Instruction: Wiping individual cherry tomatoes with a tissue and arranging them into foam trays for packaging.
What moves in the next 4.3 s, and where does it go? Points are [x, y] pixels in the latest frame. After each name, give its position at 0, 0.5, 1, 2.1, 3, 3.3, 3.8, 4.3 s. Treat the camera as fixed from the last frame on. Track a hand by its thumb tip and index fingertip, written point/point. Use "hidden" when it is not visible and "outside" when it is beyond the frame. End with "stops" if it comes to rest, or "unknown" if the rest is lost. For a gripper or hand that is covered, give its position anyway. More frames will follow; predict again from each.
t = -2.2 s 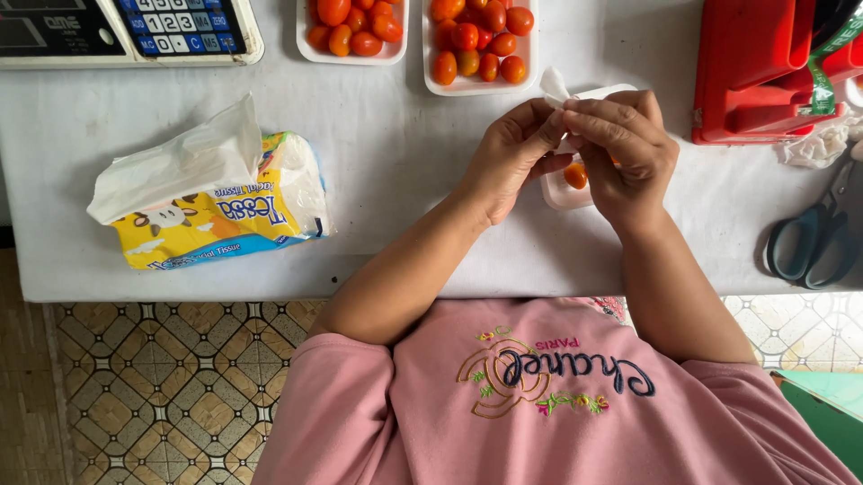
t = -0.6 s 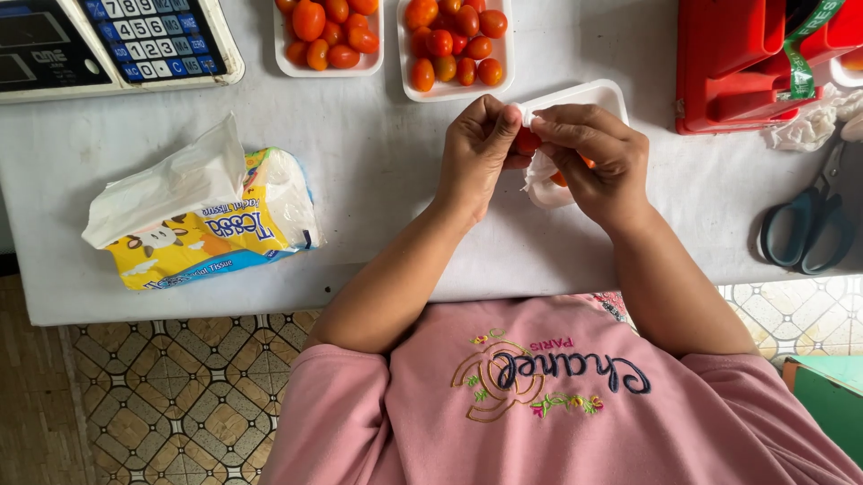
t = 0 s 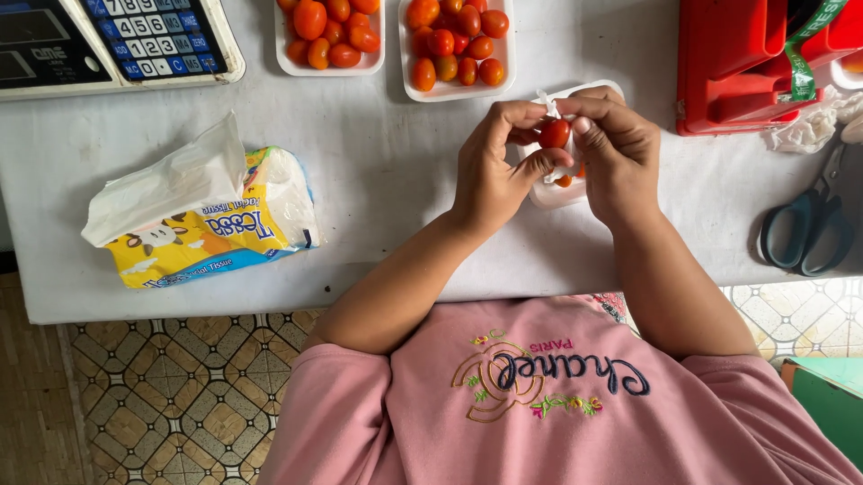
crumpled white tissue: [550, 110] [563, 176] [601, 116] [646, 77] [566, 105] [565, 107] [573, 103] [578, 114]
red cherry tomato: [554, 133] [556, 135] outside hidden hidden hidden hidden hidden
small orange cherry tomato: [562, 179] [562, 179] [562, 179] [562, 179] [553, 98] [557, 106] [565, 119] [568, 98]
left hand: [568, 155]/[543, 117] [561, 147]/[562, 119] outside [568, 148]/[568, 128] [544, 100]/[559, 101] [549, 115]/[564, 108] [558, 119]/[563, 107] [562, 122]/[564, 92]
right hand: [576, 119]/[560, 108] [569, 128]/[552, 158] [625, 83]/[615, 98] [651, 89]/[675, 56] [562, 118]/[552, 124] [571, 121]/[551, 131] [586, 111]/[586, 100] [587, 116]/[576, 117]

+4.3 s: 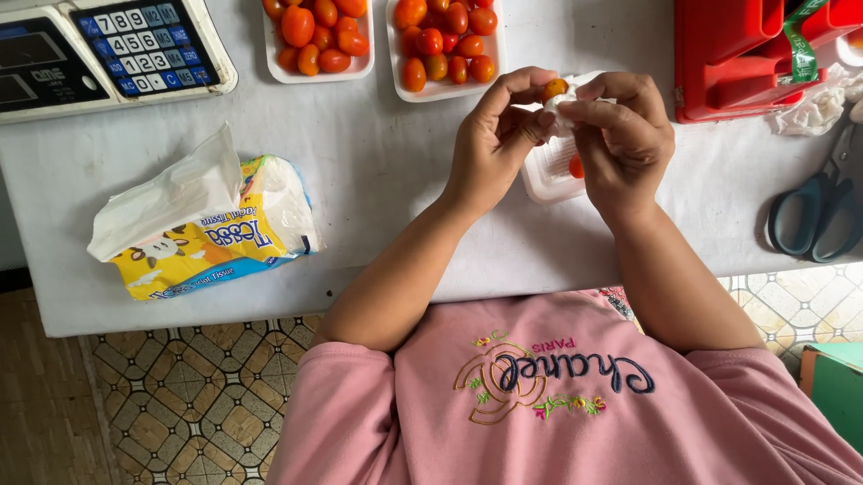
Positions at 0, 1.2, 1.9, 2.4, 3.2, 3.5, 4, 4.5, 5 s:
crumpled white tissue: [566, 105] [587, 115] [600, 126] [631, 105] [654, 54] [570, 101] [573, 104] [591, 97] [592, 95]
small orange cherry tomato: [554, 90] [571, 121] [550, 101] hidden hidden hidden hidden hidden hidden
red-orange cherry tomato: [577, 167] [577, 167] [577, 167] [577, 167] [586, 127] [559, 89] [568, 98] [577, 108] [576, 113]
left hand: [550, 114]/[552, 83] [567, 132]/[555, 102] [544, 113]/[557, 89] [429, 9]/outside [587, 138]/[581, 121] [551, 104]/[558, 88] [555, 112]/[557, 83] [569, 122]/[553, 91] [577, 129]/[570, 91]
right hand: [576, 107]/[564, 109] [590, 115]/[594, 110] [612, 99]/[614, 88] [645, 79]/[655, 67] [659, 64]/[684, 28] [564, 109]/[550, 108] [581, 102]/[574, 82] [598, 100]/[585, 82] [593, 104]/[591, 88]

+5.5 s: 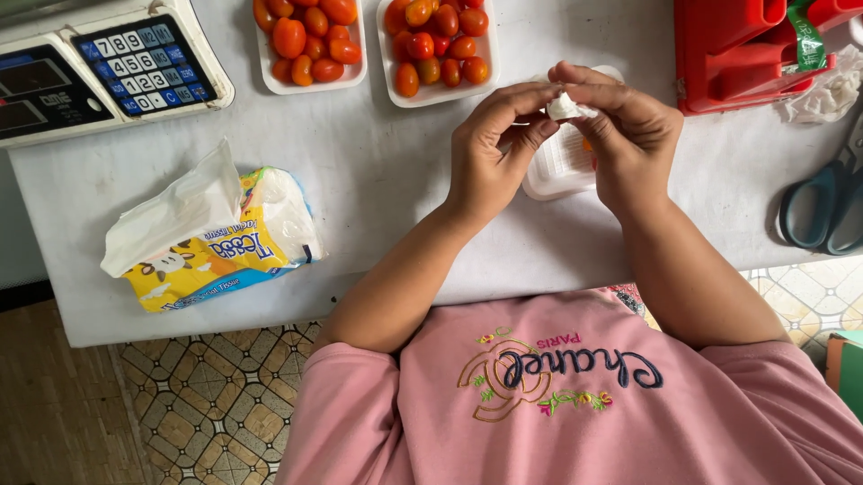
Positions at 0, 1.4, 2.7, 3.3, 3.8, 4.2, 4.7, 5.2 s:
crumpled white tissue: [566, 106] [582, 90] [643, 65] [547, 100] [555, 102] [534, 119] [535, 119] [565, 98]
yellow-orange cherry tomato: hidden hidden [589, 149] [551, 120] stops
left hand: [553, 120]/[556, 90] [563, 135]/[546, 101] [583, 140]/[589, 125] [555, 132]/[550, 95] [538, 124]/[547, 91] [546, 133]/[539, 98] [543, 131]/[535, 109] [541, 127]/[536, 114]
right hand: [578, 110]/[570, 96] [584, 101]/[579, 101] [666, 64]/[667, 47] [565, 107]/[550, 95] [562, 109]/[559, 92] [548, 122]/[543, 103] [551, 122]/[546, 106] [568, 110]/[555, 97]

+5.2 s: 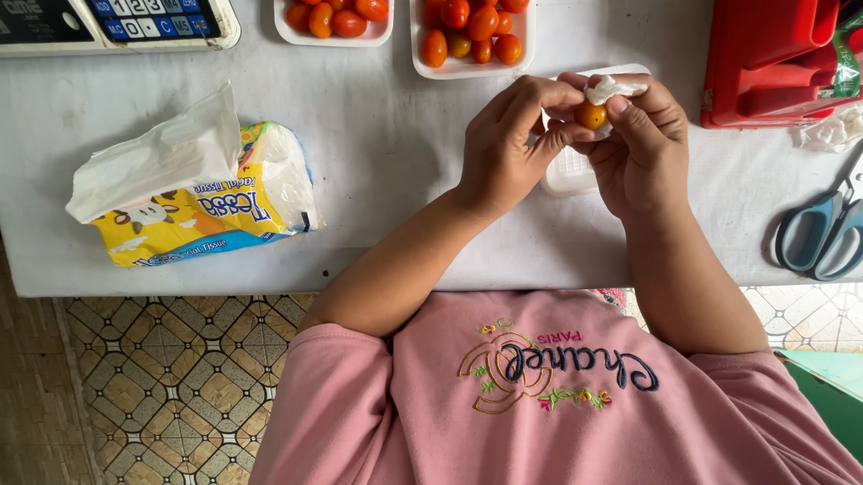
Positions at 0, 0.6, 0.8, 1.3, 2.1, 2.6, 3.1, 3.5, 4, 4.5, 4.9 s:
crumpled white tissue: [611, 90] [620, 89] [611, 88] [602, 140] [548, 25] outside [666, 7] [560, 73] [598, 53] [567, 79] [603, 65]
oval red-orange cherry tomato: [627, 160] [627, 160] [627, 160] [627, 160] [627, 160] [629, 154] [587, 89] [560, 76] [571, 87] [563, 72] [572, 96]
left hand: [583, 117]/[582, 102] [591, 120]/[598, 107] [582, 114]/[597, 111] [572, 115]/[595, 113] [379, 49]/[342, 23] [620, 159]/[628, 120] [581, 107]/[587, 72] [558, 97]/[562, 60] [569, 102]/[573, 65] [560, 96]/[563, 55] [574, 102]/[584, 68]
right hand: [612, 103]/[600, 87] [616, 100]/[601, 93] [612, 97]/[597, 104] [618, 105]/[595, 116] [533, 25]/[529, 22] [667, 39]/outside [668, 17]/outside [577, 81]/[570, 72] [625, 53]/[614, 58] [598, 85]/[586, 94] [621, 69]/[610, 65]

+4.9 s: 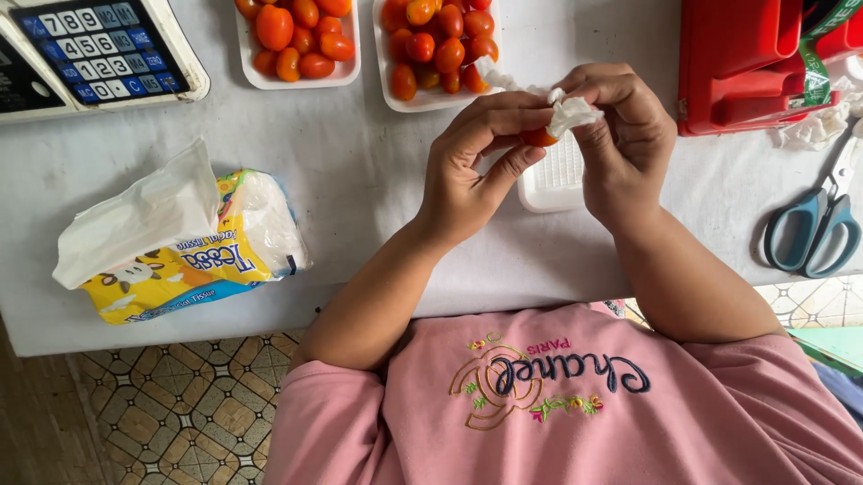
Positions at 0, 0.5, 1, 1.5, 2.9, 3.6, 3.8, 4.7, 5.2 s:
crumpled white tissue: [564, 110] [554, 137] [581, 105] [547, 125] [571, 96] [540, 123] [538, 129] [547, 109] [541, 101]
oval red-orange cherry tomato: [539, 135] [530, 110] [548, 142] [531, 118] [555, 136] [536, 116] [541, 110] [560, 135] [567, 128]
left hand: [539, 147]/[546, 114] [530, 153]/[518, 94] [543, 169]/[543, 117] [522, 137]/[525, 112] [551, 149]/[539, 112] [533, 125]/[537, 91] [533, 122]/[530, 83] [559, 143]/[540, 128] [559, 143]/[551, 117]
right hand: [581, 116]/[572, 108] [554, 141]/[551, 135] [575, 122]/[581, 113] [571, 149]/[561, 140] [574, 105]/[572, 106] [557, 117]/[554, 119] [548, 121]/[552, 97] [562, 94]/[533, 86] [559, 89]/[540, 83]

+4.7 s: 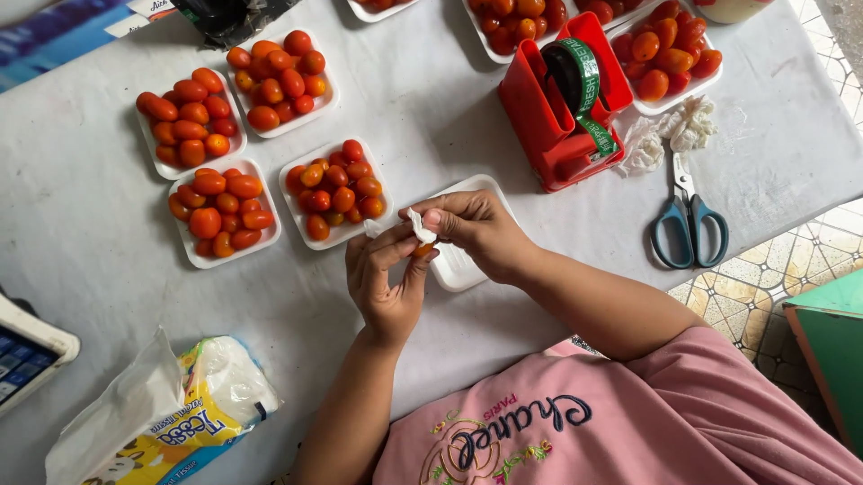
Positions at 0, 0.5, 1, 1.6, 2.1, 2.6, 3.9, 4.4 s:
crumpled white tissue: [418, 226] [416, 219] [398, 184] [447, 242] [428, 238] [368, 157] [367, 145] [439, 135]
oval red-orange cherry tomato: [422, 249] [429, 239] [399, 216] [417, 233] [370, 186] [330, 147] [337, 150] hidden
left hand: [435, 248]/[416, 242] [436, 247]/[419, 233] [405, 229]/[382, 212] [404, 254]/[390, 227] [391, 241]/[363, 228] [431, 275]/[428, 281] [429, 282]/[425, 294] [381, 255]/[373, 236]
right hand: [422, 215]/[403, 213] [423, 208]/[412, 206] [416, 213]/[404, 186] [445, 221]/[436, 227] [395, 233]/[393, 207] [326, 150]/[329, 138] [327, 141]/[337, 138] [447, 135]/[455, 130]

